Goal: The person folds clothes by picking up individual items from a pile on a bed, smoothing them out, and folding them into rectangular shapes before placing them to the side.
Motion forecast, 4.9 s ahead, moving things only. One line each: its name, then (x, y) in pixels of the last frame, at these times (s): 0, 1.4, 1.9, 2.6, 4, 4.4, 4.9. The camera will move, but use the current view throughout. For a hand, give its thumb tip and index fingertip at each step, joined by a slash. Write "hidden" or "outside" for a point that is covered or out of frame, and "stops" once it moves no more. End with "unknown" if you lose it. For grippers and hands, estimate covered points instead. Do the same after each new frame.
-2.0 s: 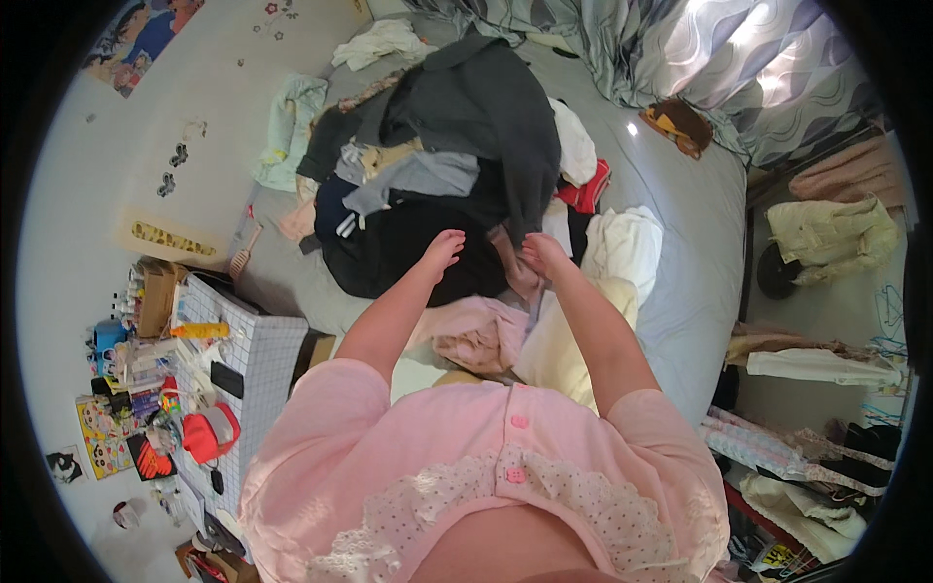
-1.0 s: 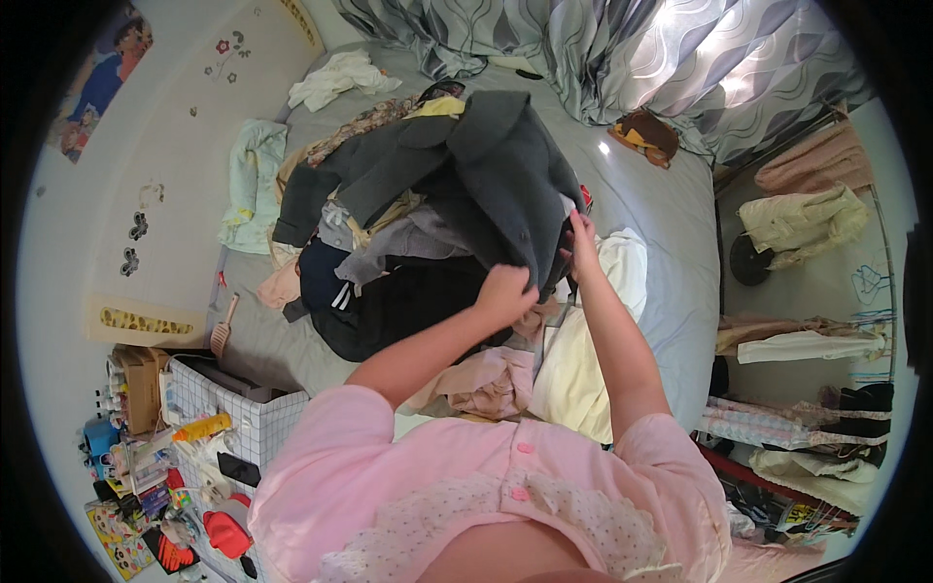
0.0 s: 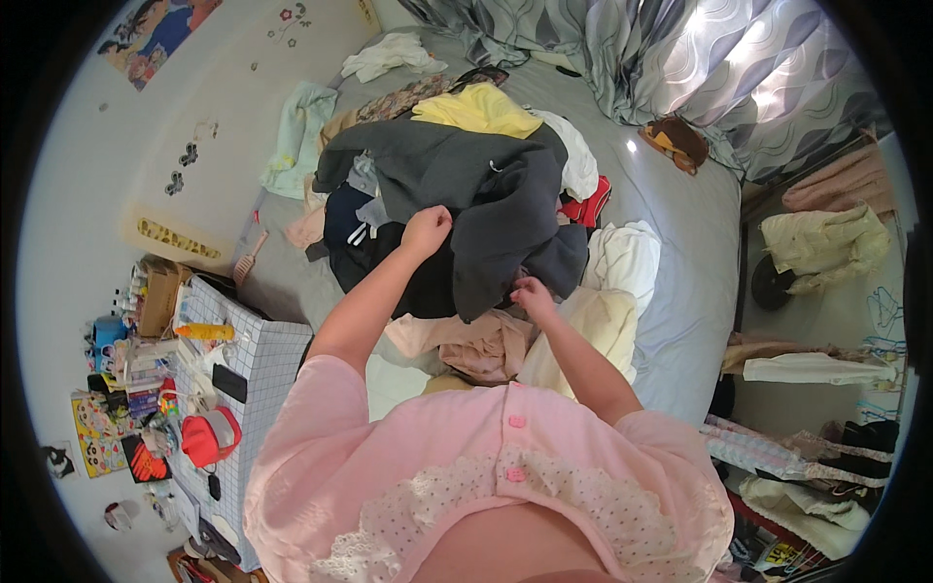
dark gray collared coat: (481, 197) (490, 188) (485, 214) (467, 232) (552, 81) (517, 185) (482, 192)
left hand: (447, 220)/(445, 221) (417, 125)/(422, 89) (396, 174)/(403, 152) (396, 183)/(398, 162) outside (313, 96)/(296, 76) (379, 88)/(368, 83)
right hand: (516, 289)/(515, 281) (560, 183)/(570, 163) (525, 199)/(545, 182) (534, 253)/(538, 249) (830, 175)/(831, 148) (722, 197)/(740, 200) (588, 129)/(594, 129)

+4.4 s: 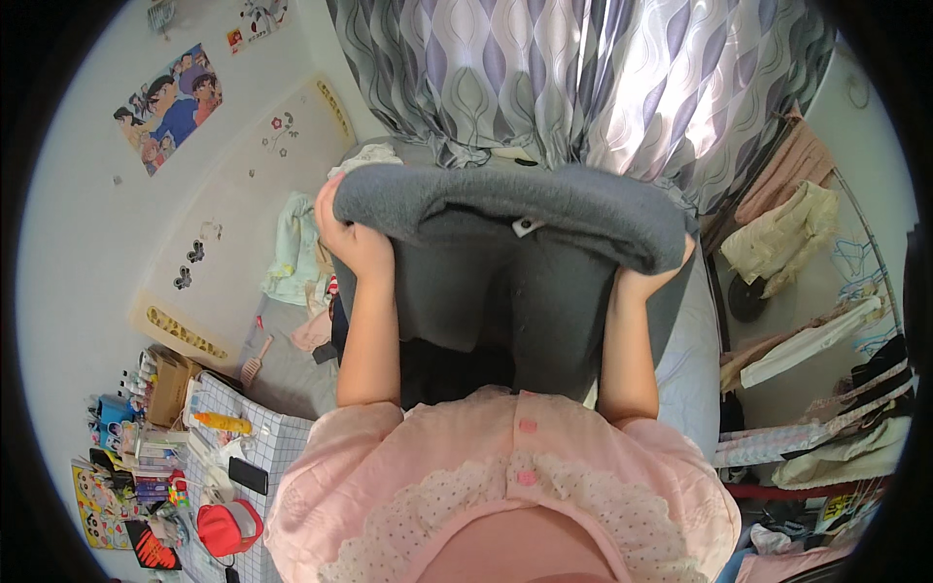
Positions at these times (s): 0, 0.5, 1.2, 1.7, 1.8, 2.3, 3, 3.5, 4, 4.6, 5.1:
dark gray collared coat: (503, 270) (465, 264) (462, 288) (459, 283) (459, 284) (449, 273) (453, 274) (465, 291) (464, 302) (462, 309) (466, 302)
left hand: (361, 197)/(347, 180) (380, 196)/(370, 191) (403, 332)/(404, 331) (407, 362)/(385, 340) (402, 359)/(380, 334) (392, 294)/(396, 288) (425, 285)/(422, 270) (424, 326)/(430, 339) (397, 357)/(394, 360) (408, 382)/(413, 387) (413, 372)/(410, 366)
right hand: (660, 228)/(674, 225) (553, 210)/(558, 209) (513, 354)/(516, 352) (454, 360)/(465, 349) (446, 362)/(456, 347) (458, 291)/(453, 300) (478, 302)/(473, 293) (490, 325)/(485, 325) (533, 388)/(542, 382) (520, 394)/(542, 386) (519, 402)/(543, 408)

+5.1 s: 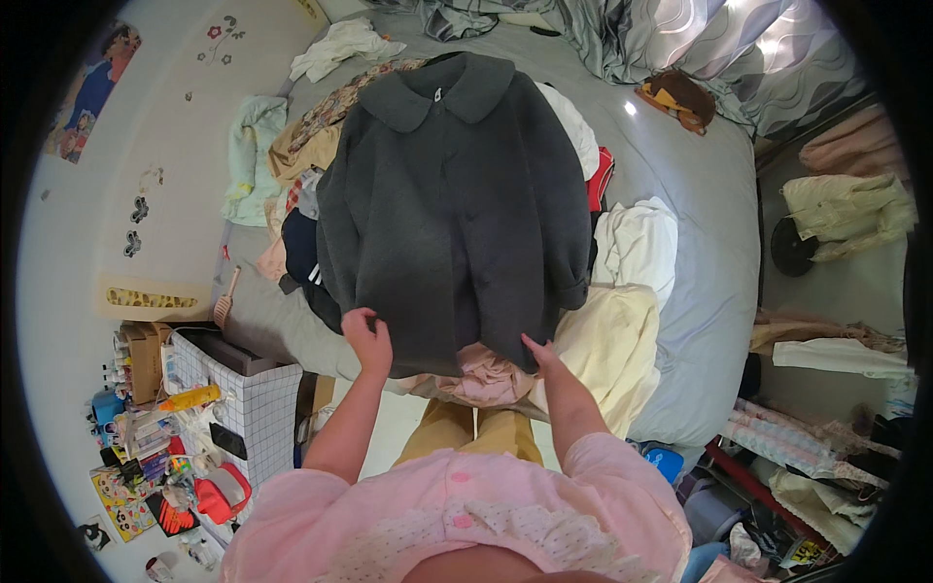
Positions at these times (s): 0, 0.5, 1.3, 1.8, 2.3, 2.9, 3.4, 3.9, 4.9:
dark gray collared coat: (455, 211) (461, 211) (467, 216) (477, 227) (468, 226) (461, 216) (461, 206) (453, 201) (439, 218)
left hand: (376, 322)/(371, 315) (482, 333)/(485, 318) (496, 338)/(506, 321) (504, 368)/(511, 358) (473, 309)/(475, 302) (470, 200)/(475, 197) (476, 207)/(477, 197) (450, 193)/(454, 184) (283, 227)/(301, 223)
right hand: (520, 338)/(550, 342) (539, 334)/(537, 332) (551, 323)/(557, 302) (609, 361)/(606, 350) (562, 359)/(561, 357) (506, 276)/(505, 272) (472, 244)/(494, 237) (455, 248)/(466, 245) (449, 255)/(449, 255)

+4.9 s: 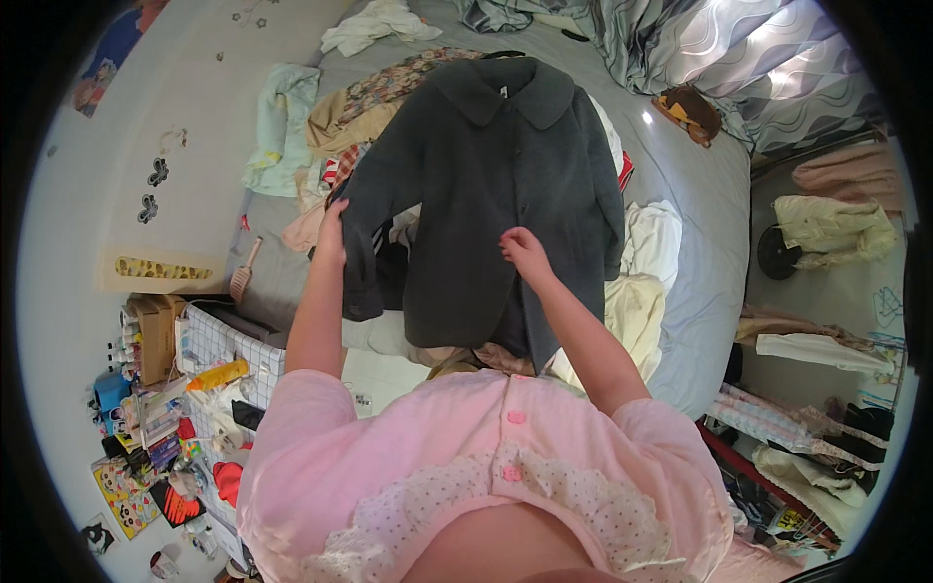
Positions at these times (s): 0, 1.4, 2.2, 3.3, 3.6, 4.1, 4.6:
dark gray collared coat: (499, 204) (523, 181) (514, 191) (530, 171) (514, 185) (512, 184) (507, 191)
left hand: (344, 201)/(358, 199) (484, 67)/(484, 67) unknown
right hand: (509, 237)/(507, 237) (594, 110)/(589, 99) (575, 179)/(572, 184) (560, 139)/(567, 133) (536, 169)/(536, 160) (552, 163)/(561, 125) (556, 201)/(570, 167)

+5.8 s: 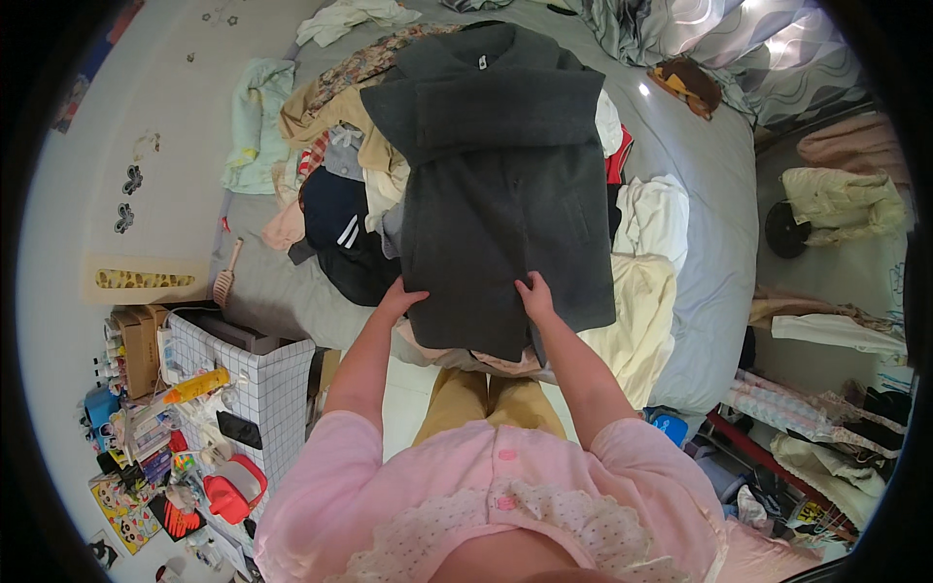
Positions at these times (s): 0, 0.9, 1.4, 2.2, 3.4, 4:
dark gray collared coat: (500, 189) (495, 191) (493, 193) (490, 195) (514, 99) (496, 107)
left hand: (428, 292)/(414, 271) (422, 312)/(417, 312) (427, 334)/(421, 322) (428, 333)/(421, 327) (329, 105)/(340, 97) (393, 121)/(366, 109)
right hand: (517, 282)/(526, 279) (594, 314)/(611, 299) (591, 307)/(592, 309) (588, 308)/(583, 309) (680, 81)/(667, 67) (607, 113)/(627, 115)

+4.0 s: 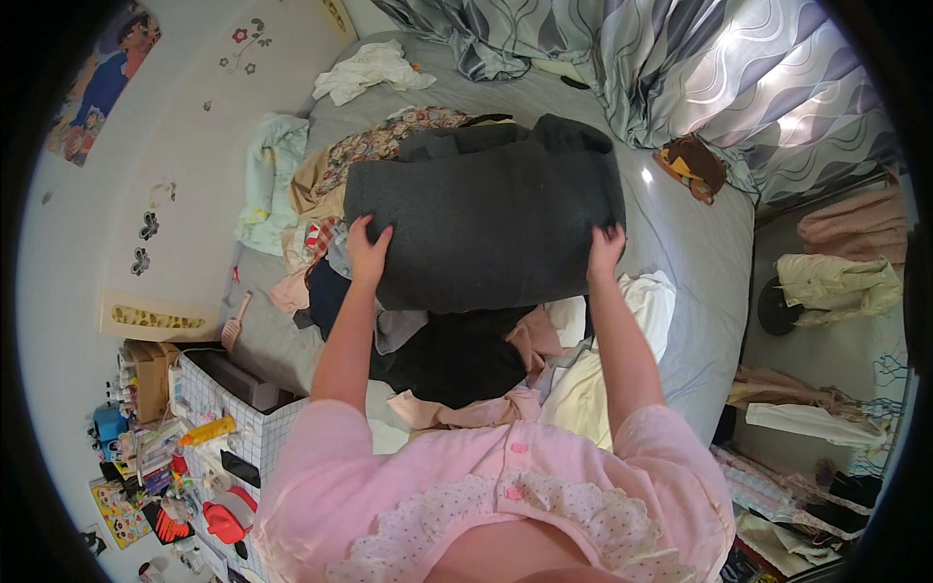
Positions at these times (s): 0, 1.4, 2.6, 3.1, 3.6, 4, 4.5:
dark gray collared coat: (487, 222) (464, 293) (469, 290) (467, 291) (467, 289) (457, 287) (455, 288)
left hand: (389, 231)/(366, 215) (361, 327)/(356, 319) (335, 270)/(343, 257) (346, 269)/(322, 259) (436, 227)/(434, 216) (455, 211)/(451, 202) (436, 239)/(429, 234)
right hand: (595, 225)/(617, 222) (540, 348)/(534, 350) (622, 267)/(606, 260) (593, 268)/(594, 269) (511, 218)/(524, 224) (496, 203)/(503, 214) (494, 232)/(498, 237)

